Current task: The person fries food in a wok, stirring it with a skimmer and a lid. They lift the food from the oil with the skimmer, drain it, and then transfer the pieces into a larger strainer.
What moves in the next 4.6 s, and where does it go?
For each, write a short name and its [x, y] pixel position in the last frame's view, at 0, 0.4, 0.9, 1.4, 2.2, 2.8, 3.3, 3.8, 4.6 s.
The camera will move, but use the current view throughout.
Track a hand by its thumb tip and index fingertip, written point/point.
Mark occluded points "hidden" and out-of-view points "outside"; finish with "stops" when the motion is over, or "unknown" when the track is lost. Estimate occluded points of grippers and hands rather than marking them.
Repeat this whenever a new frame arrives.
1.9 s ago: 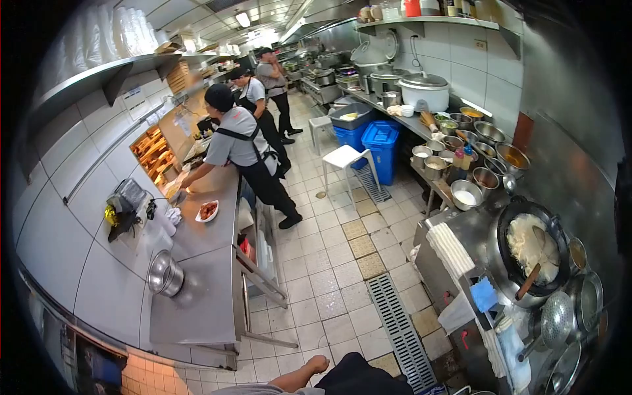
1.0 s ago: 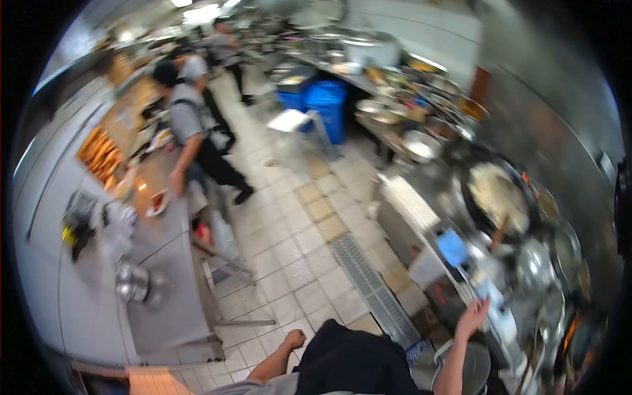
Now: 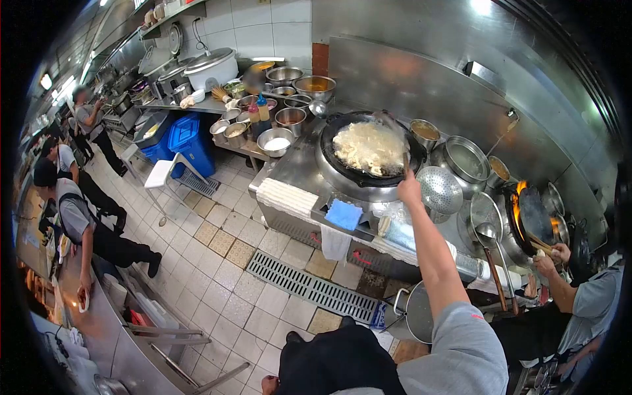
wire mesh skimmer with wooden handle: [397, 133] [418, 137] [413, 147] [386, 126] [359, 111] [358, 135] [361, 133] [370, 120] [369, 109]
batch of battered fried food: [368, 148] [368, 148] [368, 148] [361, 144] [340, 147] [352, 148] [358, 149] stops
left hand: [278, 378]/[277, 379] [277, 366]/[276, 367] [281, 370]/[279, 371] [270, 358]/[270, 359] [257, 354]/[258, 354] [266, 358]/[266, 359] [268, 356]/[268, 356] [268, 360]/[269, 360] [268, 363]/[268, 363]
right hand: [407, 182]/[409, 173] [421, 181]/[420, 176] [409, 183]/[410, 185] [388, 194]/[394, 183] [410, 192]/[417, 175] [408, 176]/[407, 164] [404, 166]/[402, 158] [417, 158]/[415, 152] [418, 144]/[416, 137]

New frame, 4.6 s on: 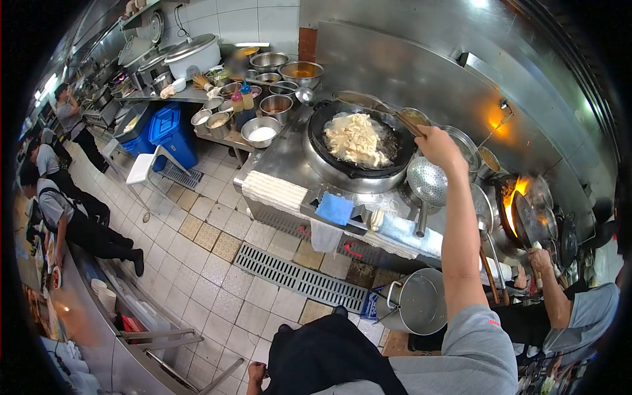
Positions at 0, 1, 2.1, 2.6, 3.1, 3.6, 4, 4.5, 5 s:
wire mesh skimmer with wooden handle: [367, 102] [362, 111] [370, 127] [371, 133] [379, 110] [366, 127] [375, 127] [416, 130] [470, 139]
perforated steel strainer ladle: [429, 182] [429, 182] [429, 182] [429, 182] [429, 182] [429, 182] [429, 182] [429, 182] [475, 177]
left hand: [265, 364]/[264, 364] [270, 367]/[269, 368] [271, 365]/[271, 365] [268, 360]/[268, 360] [270, 370]/[269, 371] [268, 368]/[268, 368] [266, 358]/[267, 359] [372, 289]/[371, 284] [438, 219]/[439, 220]
right hand: [419, 141]/[416, 133] [409, 139]/[405, 133] [416, 152]/[414, 148] [413, 160]/[408, 152] [400, 138]/[400, 135] [407, 155]/[402, 149] [406, 158]/[403, 151] [451, 186]/[451, 178] [487, 222]/[491, 212]

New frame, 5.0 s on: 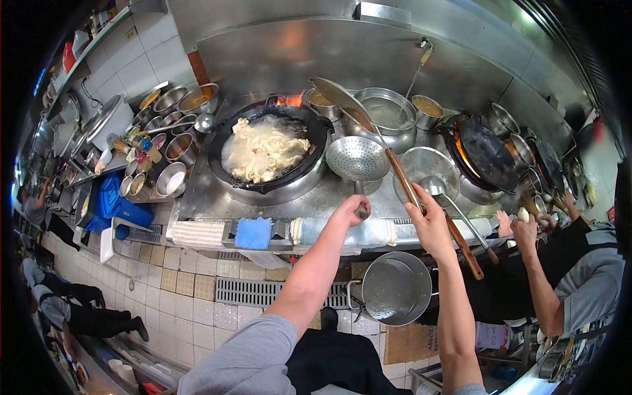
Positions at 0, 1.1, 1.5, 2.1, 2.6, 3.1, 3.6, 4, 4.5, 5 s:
wire mesh skimmer with wooden handle: [348, 106] [295, 119] [274, 113] [271, 123] [281, 117] [300, 142] [302, 164] [282, 163] [264, 149] [266, 156]
perforated steel strainer ladle: [357, 160] [236, 100] [210, 110] [226, 120] [217, 133] [235, 134] [250, 142] [244, 144] [212, 122] [218, 133]
batch of battered fried food: [264, 149] [264, 149] [264, 149] [263, 148] [265, 150] [267, 157] [259, 165] [253, 168] stops
left hand: [367, 205]/[369, 205] [236, 177]/[230, 167] [211, 160]/[203, 156] [218, 166]/[216, 168] [211, 182]/[210, 182] [209, 194]/[208, 187] [206, 204]/[202, 186] [206, 205]/[204, 187] [193, 197]/[190, 185] [201, 206]/[198, 196]
right hand: [408, 207]/[414, 188] [333, 224]/[341, 206] [301, 192]/[309, 179] [287, 212]/[297, 199] [307, 193]/[315, 178] [368, 235]/[371, 207] [394, 238]/[383, 206] [340, 221]/[329, 198] [314, 211]/[308, 188] [304, 215]/[296, 190]

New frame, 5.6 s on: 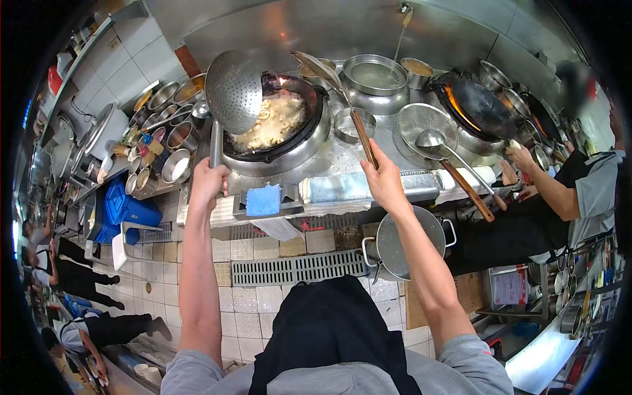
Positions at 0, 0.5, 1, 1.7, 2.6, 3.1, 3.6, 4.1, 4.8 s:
wire mesh skimmer with wooden handle: [324, 75] [291, 82] [274, 103] [281, 107] [288, 98] [280, 97] [276, 101] [276, 68] [282, 77]
perforated steel strainer ladle: [234, 94] [235, 108] [254, 122] [255, 119] [263, 108] [255, 110] [250, 115] [225, 103] [211, 111]
single fried food piece: hidden hidden hidden hidden [334, 170] [294, 79] [256, 106] [248, 79] hidden
left hand: [227, 171]/[222, 162] [234, 174]/[231, 172] [265, 164]/[267, 164] [272, 166]/[275, 164] [275, 164]/[287, 162] [273, 166]/[286, 163] [272, 167]/[284, 164] [245, 153]/[246, 151] [230, 168]/[227, 170]
right hand: [365, 163]/[374, 142] [331, 167]/[337, 146] [291, 164]/[286, 172] [295, 182]/[288, 193] [339, 173]/[336, 170] [331, 115]/[345, 116] [297, 182]/[284, 194] [301, 141]/[295, 143] [312, 138]/[316, 128]

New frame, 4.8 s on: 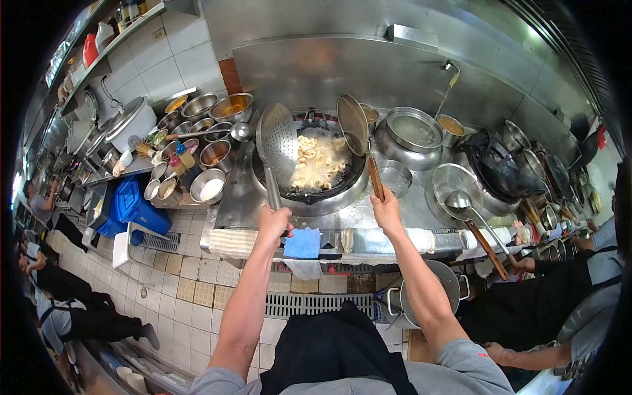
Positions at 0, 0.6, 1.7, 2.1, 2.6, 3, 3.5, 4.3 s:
wire mesh skimmer with wooden handle: [354, 128] [324, 151] [291, 151] [346, 138] [324, 140] [287, 131] [287, 145] [317, 134]
perforated steel strainer ladle: [278, 145] [266, 149] [237, 171] [249, 146] [264, 141] [272, 153] [263, 169] [271, 150]
batch of battered fried food: [318, 161] [290, 167] [292, 176] [295, 172] [296, 159] [297, 162] [290, 177] [295, 160]
left hand: [289, 211]/[285, 211] [275, 211]/[269, 211] [258, 235]/[252, 237] [260, 198]/[260, 205] [278, 179]/[280, 180] [287, 176]/[287, 176] [276, 185]/[274, 185] [281, 182]/[279, 181]
right hand: [375, 195]/[378, 186] [328, 203]/[331, 206] [326, 208]/[329, 206] [373, 201]/[372, 197] [339, 186]/[342, 188] [303, 198]/[313, 187] [320, 210]/[325, 202] [338, 193]/[341, 187]

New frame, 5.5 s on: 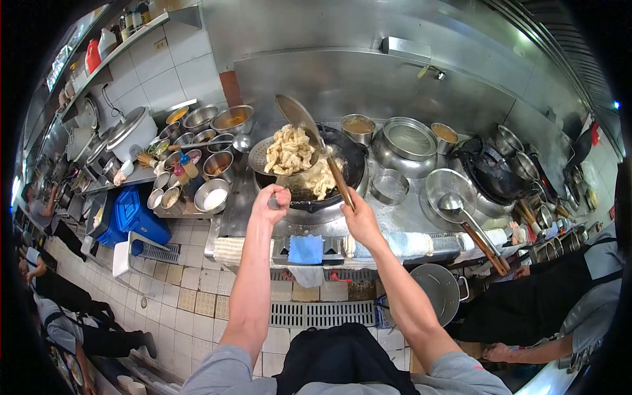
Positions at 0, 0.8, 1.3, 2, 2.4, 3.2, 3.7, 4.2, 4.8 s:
wire mesh skimmer with wooden handle: [301, 123] [294, 90] [292, 145] [294, 140] [294, 134] [300, 142] [296, 130] [355, 101] [305, 141]
perforated steel strainer ladle: [276, 158] [285, 173] [287, 171] [288, 164] [285, 163] [289, 165] [292, 166] [293, 150] [291, 159]
batch of battered fried food: [294, 154] [301, 169] [301, 172] [301, 166] [302, 165] [302, 166] [308, 167] [307, 144] [308, 162]
left hand: [280, 184]/[279, 186] [292, 200]/[288, 203] [293, 201]/[289, 204] [289, 197]/[286, 199] [287, 201]/[292, 201] [288, 201]/[292, 201] [288, 204]/[293, 204] [278, 202]/[289, 197] [290, 198]/[292, 198]
right hand: [344, 202]/[347, 185] [356, 195]/[357, 182] [344, 209]/[346, 203] [343, 210]/[343, 198] [342, 209]/[342, 196] [337, 215]/[339, 205] [346, 218]/[346, 202] [386, 216]/[388, 200] [351, 223]/[354, 208]

